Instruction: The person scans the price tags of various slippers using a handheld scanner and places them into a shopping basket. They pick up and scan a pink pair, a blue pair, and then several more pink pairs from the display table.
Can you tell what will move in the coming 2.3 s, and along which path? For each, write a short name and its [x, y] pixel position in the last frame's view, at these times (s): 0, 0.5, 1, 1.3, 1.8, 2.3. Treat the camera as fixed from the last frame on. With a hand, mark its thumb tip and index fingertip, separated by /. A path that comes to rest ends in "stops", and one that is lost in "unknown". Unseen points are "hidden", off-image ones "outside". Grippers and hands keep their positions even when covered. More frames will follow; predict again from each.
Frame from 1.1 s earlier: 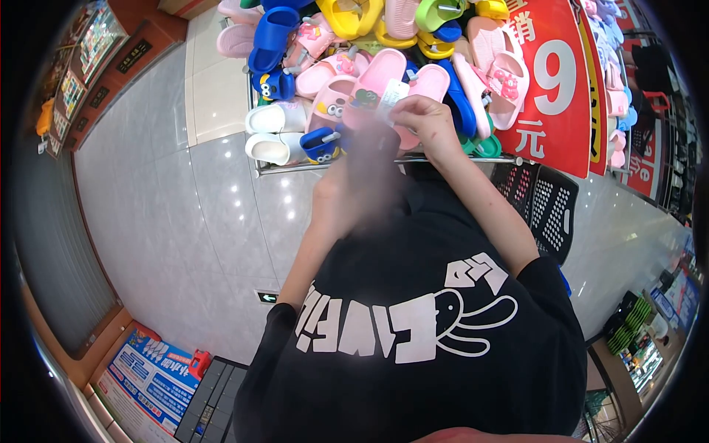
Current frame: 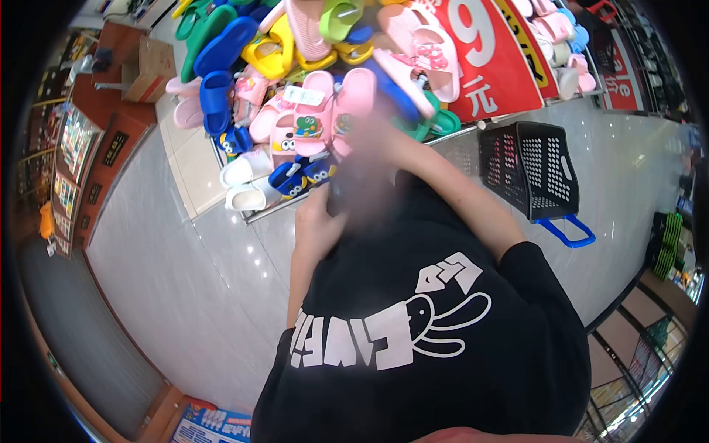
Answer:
black handheld barcode scanner: [346, 194] [443, 207] [521, 248] [544, 221] [538, 163] [531, 163]
black shopping basket with blue handle: [532, 172] [532, 172] [532, 172] [532, 172] [532, 175] [530, 186]
left hand: [344, 207]/[336, 182] [429, 221]/[423, 204] [520, 249]/[517, 235] [542, 225]/[540, 210] [535, 167]/[532, 159] [532, 168]/[529, 166]
right hand: [356, 147]/[351, 142] [478, 202]/[478, 200] [539, 239]/[535, 241] [572, 236]/[562, 241] [584, 236]/[582, 238] [584, 203]/[582, 210]

